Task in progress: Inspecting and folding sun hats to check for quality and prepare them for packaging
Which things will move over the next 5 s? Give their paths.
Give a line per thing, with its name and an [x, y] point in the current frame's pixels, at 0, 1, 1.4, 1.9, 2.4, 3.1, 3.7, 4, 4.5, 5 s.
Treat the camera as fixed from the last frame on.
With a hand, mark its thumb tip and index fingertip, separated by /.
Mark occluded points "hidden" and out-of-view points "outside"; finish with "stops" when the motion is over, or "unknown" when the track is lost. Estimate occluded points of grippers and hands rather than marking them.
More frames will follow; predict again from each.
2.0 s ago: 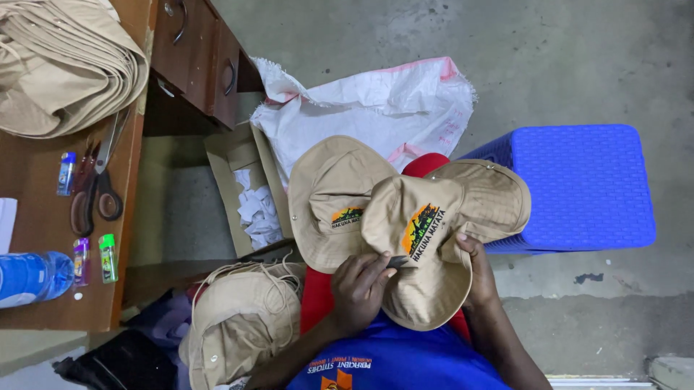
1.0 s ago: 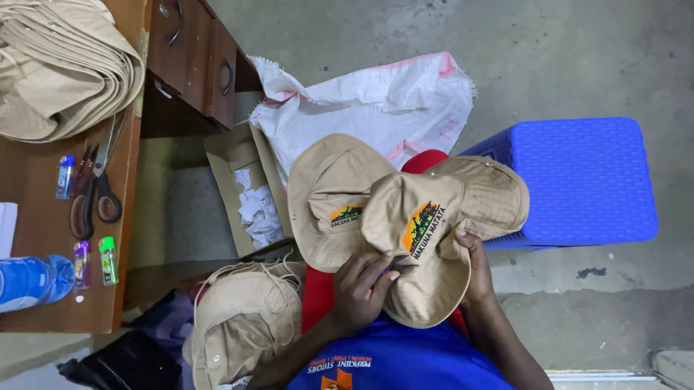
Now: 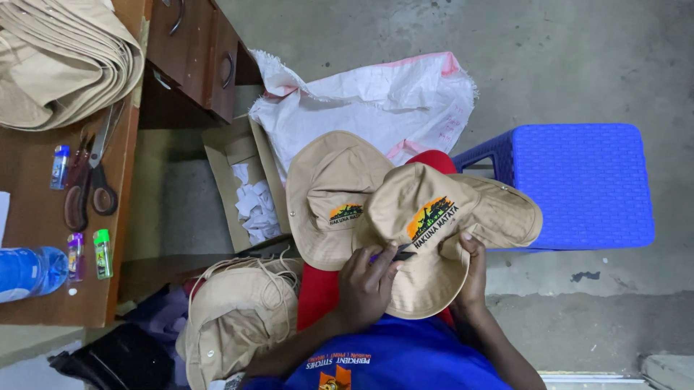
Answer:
right hand: [465, 236]/[443, 219] [461, 236]/[428, 216] [461, 235]/[434, 214] [460, 236]/[435, 218] [461, 239]/[431, 219] [457, 236]/[441, 231] [460, 236]/[436, 216] [460, 240]/[442, 226] [458, 248]/[457, 239] [460, 232]/[448, 235]

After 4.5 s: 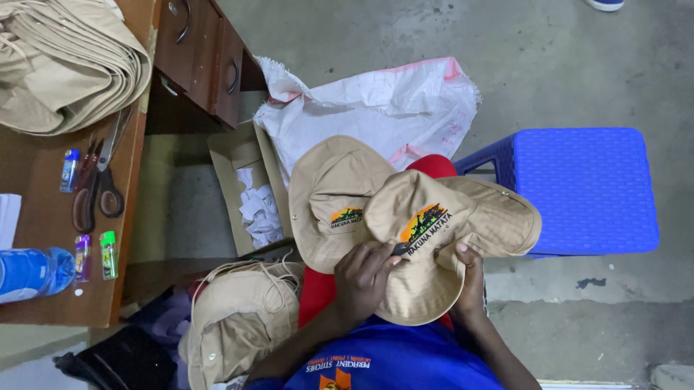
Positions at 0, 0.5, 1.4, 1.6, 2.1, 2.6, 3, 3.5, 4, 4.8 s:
left hand: [397, 255]/[393, 242] [396, 268]/[397, 250] [395, 271]/[395, 258] [395, 271]/[394, 262] [398, 270]/[396, 257] [396, 267]/[394, 258] stops
right hand: [459, 254]/[458, 245] [461, 237]/[448, 241] [455, 223]/[436, 248] [457, 225]/[435, 237] [453, 227]/[431, 239] [454, 231]/[437, 251] [455, 223]/[435, 243] [452, 222]/[432, 239] [452, 222]/[432, 240] [451, 226]/[437, 249]

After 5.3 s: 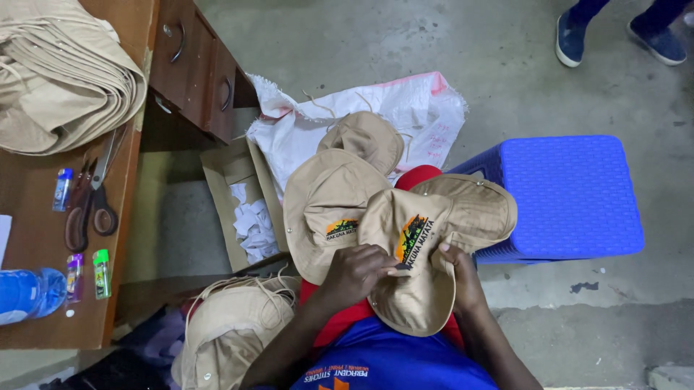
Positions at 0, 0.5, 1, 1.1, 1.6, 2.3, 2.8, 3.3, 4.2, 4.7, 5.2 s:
small purple-handled thread snips: [393, 266] [372, 287] [374, 272] [375, 269] [376, 254] [372, 257] [375, 255] [382, 254] [377, 258] [374, 257] [385, 258]
left hand: [395, 269]/[393, 265] [381, 306]/[404, 287] [319, 218]/[321, 187] [406, 291]/[426, 274] [385, 263]/[381, 223] [383, 267]/[392, 249] [384, 268]/[395, 250] [385, 264]/[383, 243] [387, 261]/[387, 250] stops
right hand: [435, 234]/[428, 258] [437, 250]/[433, 258] [440, 247]/[438, 250] [437, 245]/[440, 251] [432, 252]/[440, 264] [431, 231]/[429, 240] [436, 238]/[442, 250] [439, 245]/[446, 259] [433, 242]/[443, 266] [436, 252]/[435, 261] [437, 252]/[433, 257]

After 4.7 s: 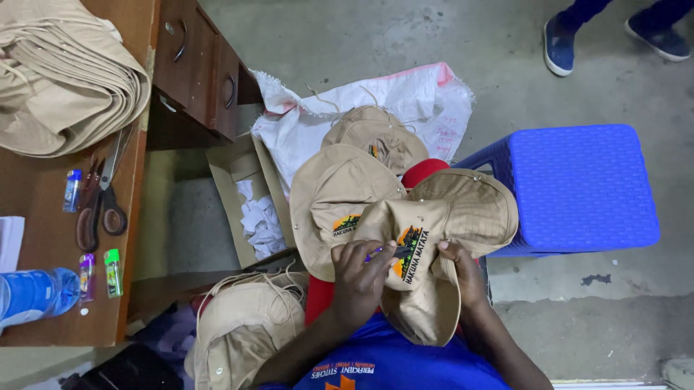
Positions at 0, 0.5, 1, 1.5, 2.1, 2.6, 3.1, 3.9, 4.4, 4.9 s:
small purple-handled thread snips: [380, 253] [390, 255] [380, 251] [382, 249] [392, 244] [386, 242] [383, 242] [378, 241] [383, 242] [384, 242]
right hand: [442, 249]/[442, 257] [443, 248]/[439, 253] [434, 264]/[435, 246] [434, 248]/[419, 248] [430, 259]/[425, 265] [429, 254]/[419, 255] [433, 260]/[428, 266] [429, 272]/[435, 260] [432, 245]/[438, 268] [438, 247]/[446, 270]

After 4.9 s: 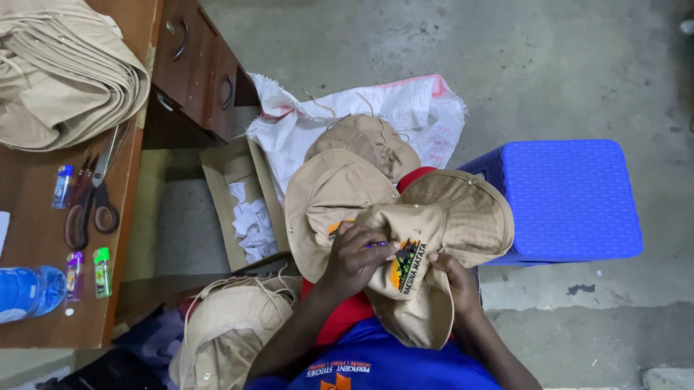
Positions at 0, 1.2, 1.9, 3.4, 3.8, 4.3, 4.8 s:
small purple-handled thread snips: [383, 246] [380, 248] [386, 254] [395, 265] [382, 263] [398, 258] [400, 261]
left hand: [392, 253]/[397, 250] [388, 251]/[393, 246] [389, 262]/[387, 242] [401, 270]/[400, 256] [387, 263]/[384, 246] [400, 266]/[397, 249] [402, 265]/[399, 249]
right hand: [434, 252]/[442, 275] [432, 262]/[429, 264] [434, 254]/[418, 249] [434, 269]/[436, 276] [442, 254]/[430, 251] [442, 256]/[445, 265] [444, 257]/[445, 264]

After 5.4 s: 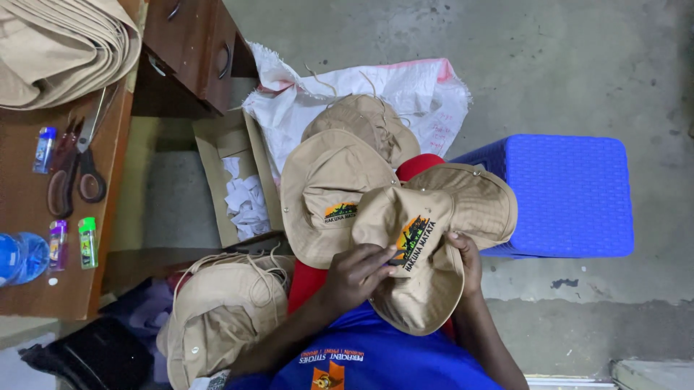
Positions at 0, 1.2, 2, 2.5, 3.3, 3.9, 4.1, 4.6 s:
small purple-handled thread snips: [390, 261] [377, 246] [388, 255] [394, 262] [403, 264] stops
left hand: [398, 269]/[399, 248] [386, 259]/[396, 244] [398, 267]/[402, 248] [405, 274]/[414, 248] [407, 275]/[414, 256] [407, 273]/[415, 253] stops
right hand: [445, 232]/[425, 231] [421, 244]/[411, 233] [436, 246]/[423, 232] [423, 255]/[415, 237] [417, 254]/[405, 232] stops

